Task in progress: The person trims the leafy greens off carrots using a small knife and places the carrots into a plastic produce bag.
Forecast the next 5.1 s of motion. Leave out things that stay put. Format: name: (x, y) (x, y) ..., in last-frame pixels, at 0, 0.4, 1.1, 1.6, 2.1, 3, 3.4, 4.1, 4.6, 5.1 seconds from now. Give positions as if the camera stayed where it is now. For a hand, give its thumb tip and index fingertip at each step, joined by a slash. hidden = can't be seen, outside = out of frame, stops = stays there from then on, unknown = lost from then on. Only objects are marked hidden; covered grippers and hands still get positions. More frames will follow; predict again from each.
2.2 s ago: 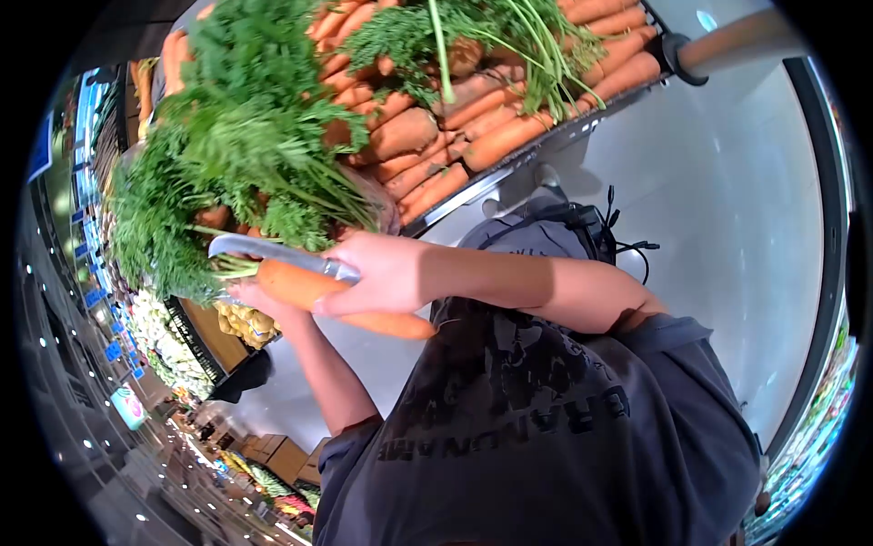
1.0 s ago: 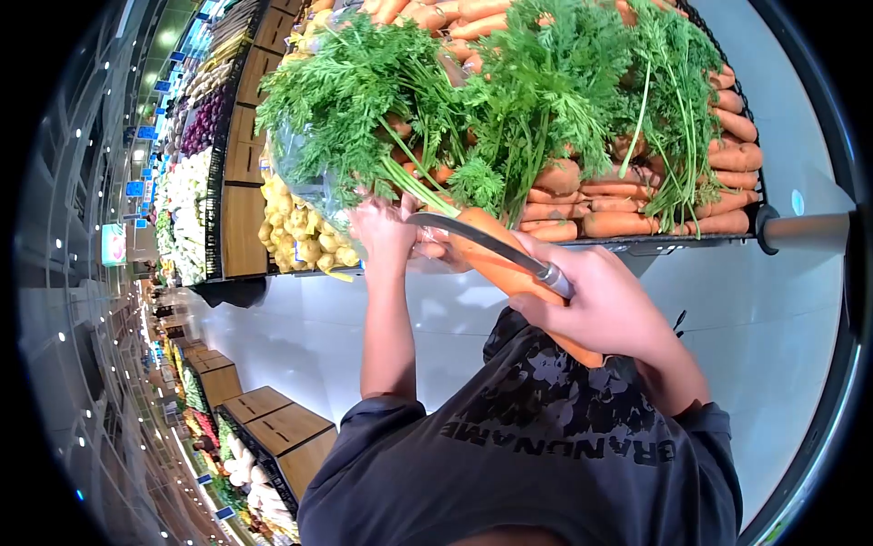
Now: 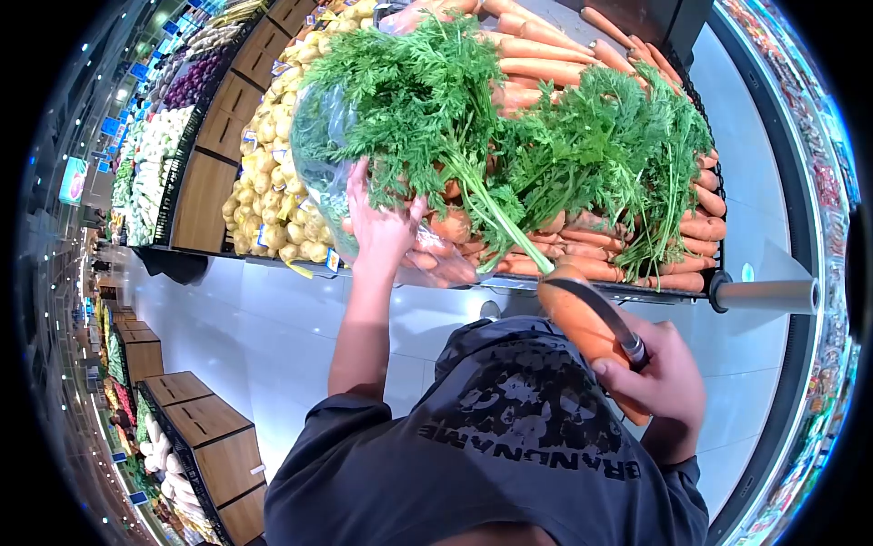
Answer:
small curved knife: (603, 311) (628, 331) (750, 345) (686, 373) (787, 448) (651, 272) (644, 256) (664, 240) (705, 230) (726, 23)
carrot: (593, 339) (610, 353) (703, 360) (669, 365) (772, 396) (621, 246) (626, 244) (639, 243) (667, 200) (696, 37)
left hand: (419, 196)/(401, 172) (417, 199)/(406, 171) (427, 187)/(414, 184) (689, 358)/(691, 321) (774, 422)/(773, 385) (627, 274)/(614, 237) (635, 269)/(629, 231) (643, 264)/(652, 225) (692, 206)/(671, 157) (677, 109)/(652, 41)
right hand: (594, 370)/(597, 300) (610, 392)/(616, 323) (699, 377)/(712, 329) (650, 394)/(691, 344) (770, 434)/(775, 401) (651, 286)/(659, 288) (643, 283)/(652, 284) (657, 252)/(662, 254) (655, 260)/(675, 220) (701, 51)/(700, 41)

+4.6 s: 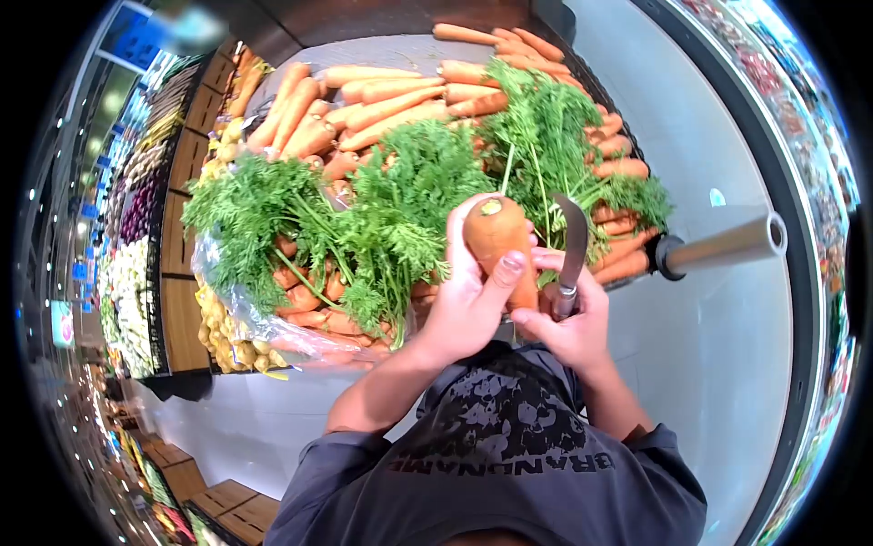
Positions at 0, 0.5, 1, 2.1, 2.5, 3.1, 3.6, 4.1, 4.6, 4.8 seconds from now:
small curved knife: (574, 250) outside (462, 35) outside (472, 118) (408, 305) (368, 298) (401, 287) (412, 305) (366, 286)
carrot: (502, 248) (508, 14) (456, 52) hidden hidden hidden hidden hidden hidden hidden
carrot: hidden hidden hidden (289, 304) (289, 304) (303, 305) (271, 318) (285, 344) (367, 439) (362, 444)
left hand: (520, 253)/(492, 196) (390, 203)/(354, 123) (302, 288)/(286, 277) (310, 326)/(300, 312) (294, 315)/(297, 307) (301, 314)/(298, 286) (245, 305)/(255, 265) (204, 295)/(240, 276) (267, 378)/(298, 326) (239, 365)/(283, 324)
right hand: (513, 314)/(533, 254) (514, 29)/(520, 12) (467, 61)/(464, 47) (480, 13)/(471, 8) (473, 198)/(460, 168) (403, 348)/(393, 330) (360, 341)/(355, 320) (381, 331)/(386, 303) (396, 342)/(409, 294) (357, 332)/(360, 295)

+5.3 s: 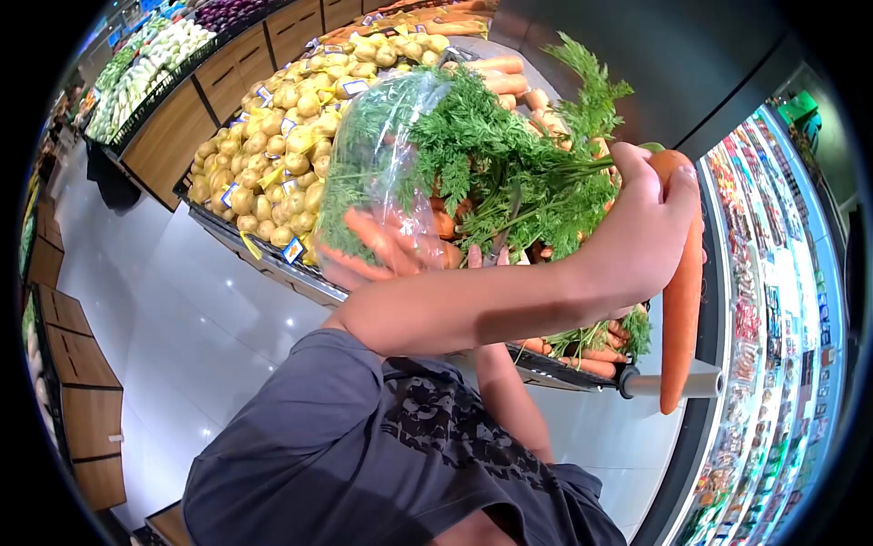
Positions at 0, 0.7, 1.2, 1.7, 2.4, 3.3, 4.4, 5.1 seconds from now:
small curved knife: (507, 221) (498, 251) (589, 355) (627, 349) (584, 314) (586, 296) (609, 301) (622, 271)
carrot: (682, 280) (801, 283) (673, 224) (566, 316) (576, 309) (591, 317) (606, 276) (606, 263)
left hand: (684, 164)/(665, 174) (798, 276)/(783, 264) (759, 160)/(759, 202) (596, 329)/(594, 320) (583, 328)/(591, 303) (582, 334)/(603, 305) (616, 303)/(614, 262) (622, 285)/(612, 249)
right hand: (443, 279)/(459, 252) (478, 243)/(490, 244) (571, 384)/(572, 368) (607, 374)/(601, 368) (591, 343)/(597, 347) (581, 319)/(585, 328) (593, 308)/(614, 290) (607, 298)/(623, 284)

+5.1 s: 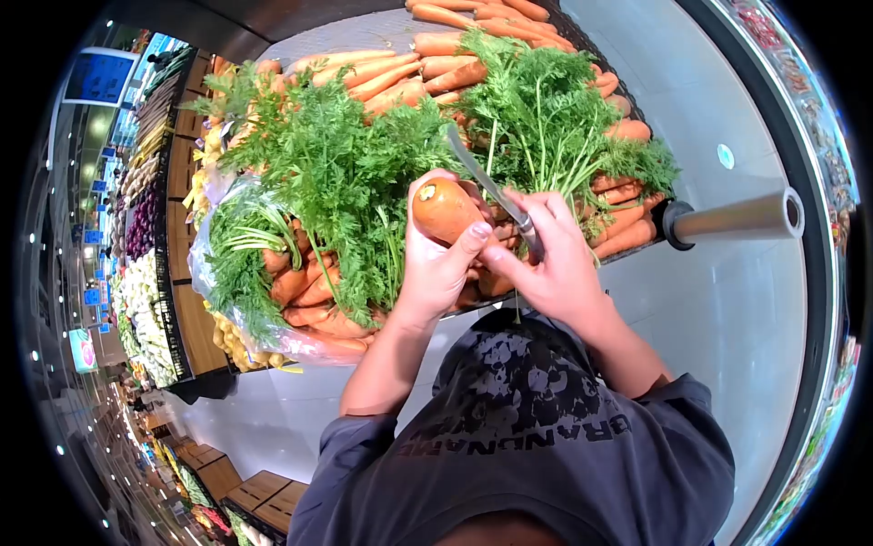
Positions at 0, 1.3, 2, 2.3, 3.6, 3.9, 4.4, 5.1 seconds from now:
small curved knife: (491, 187) (411, 6) outside (522, 70) (446, 266) (428, 286) (345, 305) (398, 314)
carrot: (447, 214) (410, 20) hidden hidden hidden hidden hidden hidden
carrot: hidden (270, 257) (270, 257) (262, 264) (242, 277) (267, 300) (305, 318) (355, 347)
left hand: (488, 225)/(449, 177) (294, 289)/(273, 273) (278, 275)/(254, 257) (281, 272)/(251, 253) (236, 259)/(228, 237) (210, 259)/(237, 237) (253, 292)/(275, 268) (250, 296)/(288, 261)
right hand: (490, 251)/(512, 197) (423, 28)/(426, 17) outside (542, 120)/(561, 128) (461, 312)/(470, 306) (439, 327)/(445, 317) (348, 367)/(349, 316) (397, 391)/(407, 366)

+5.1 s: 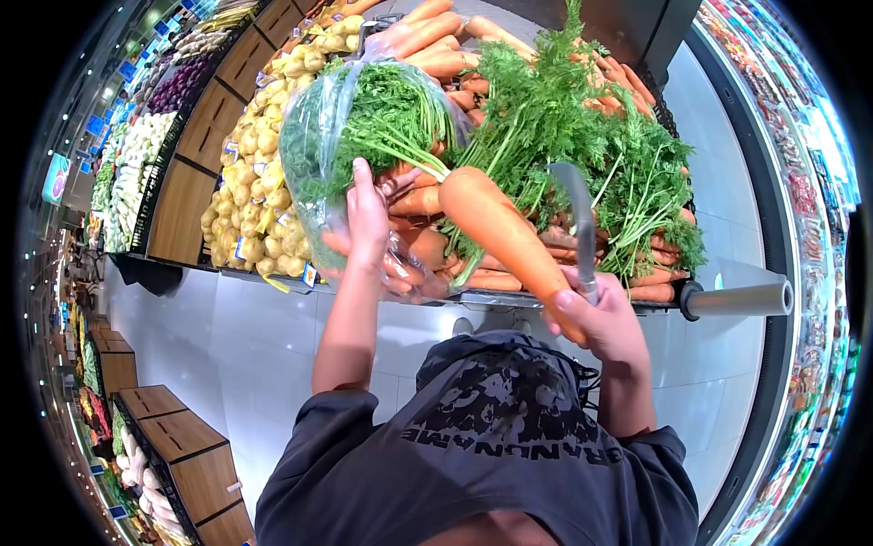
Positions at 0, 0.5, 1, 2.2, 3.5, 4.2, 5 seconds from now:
small curved knife: (582, 225) (728, 271) (818, 355) (605, 264) (602, 250) (602, 295) (728, 110)
carrot: (507, 243) (629, 278) (779, 315) (570, 259) (566, 258) (551, 260) (677, 139)
left hand: (352, 158)/(401, 155) (350, 155)/(389, 151) (413, 191)/(400, 162) (583, 287)/(574, 240) (565, 283)/(560, 234) (558, 294)/(552, 252) (660, 190)/(657, 118)
right hand: (555, 292)/(535, 287) (696, 348)/(661, 324) (778, 383)/(763, 352) (604, 305)/(613, 288) (603, 263)/(612, 258) (611, 322)/(619, 315) (682, 143)/(678, 115)

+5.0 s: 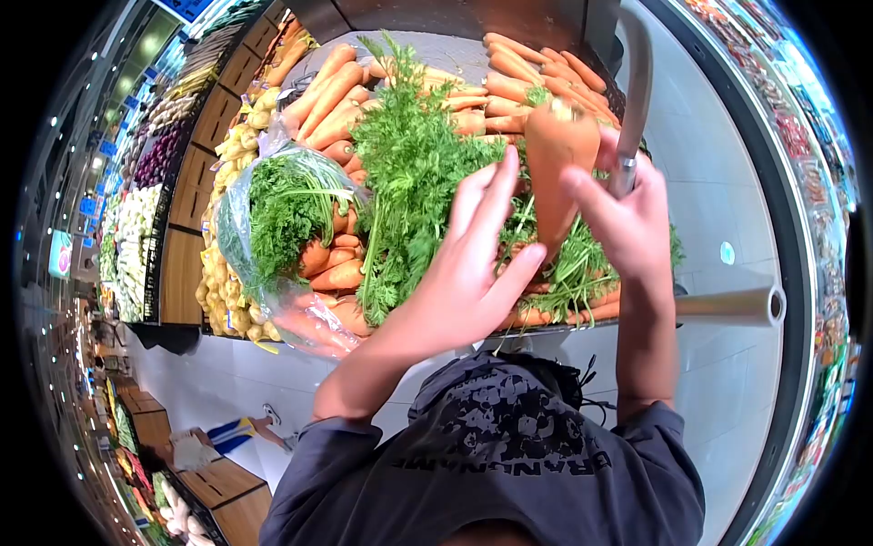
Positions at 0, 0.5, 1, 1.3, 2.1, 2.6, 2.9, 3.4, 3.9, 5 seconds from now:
small curved knife: (636, 96) outside (461, 49) (460, 10) (488, 265) (454, 293) (547, 294) (563, 294) (549, 363) (464, 382)
carrot: (559, 167) (456, 21) (453, 61) hidden hidden hidden hidden hidden hidden hidden
carrot: hidden hidden hidden hidden (363, 324) (373, 329) (441, 334) (514, 358) (468, 375) (420, 373)
left hand: (535, 249)/(516, 154) (312, 269)/(303, 249) (333, 285)/(328, 259) (323, 285)/(326, 255) (364, 333)/(362, 303) (385, 351)/(382, 306) (457, 360)/(454, 297) (523, 368)/(524, 322) (479, 398)/(488, 341) (443, 392)/(445, 341)
right hand: (560, 175)/(565, 127) (454, 38)/(464, 7) (455, 67)/(458, 47) (463, 41)/(472, 37) (469, 308)/(467, 293) (433, 334)/(429, 311) (479, 335)/(481, 298) (511, 340)/(531, 306) (494, 372)/(507, 358) (477, 416)/(483, 402)

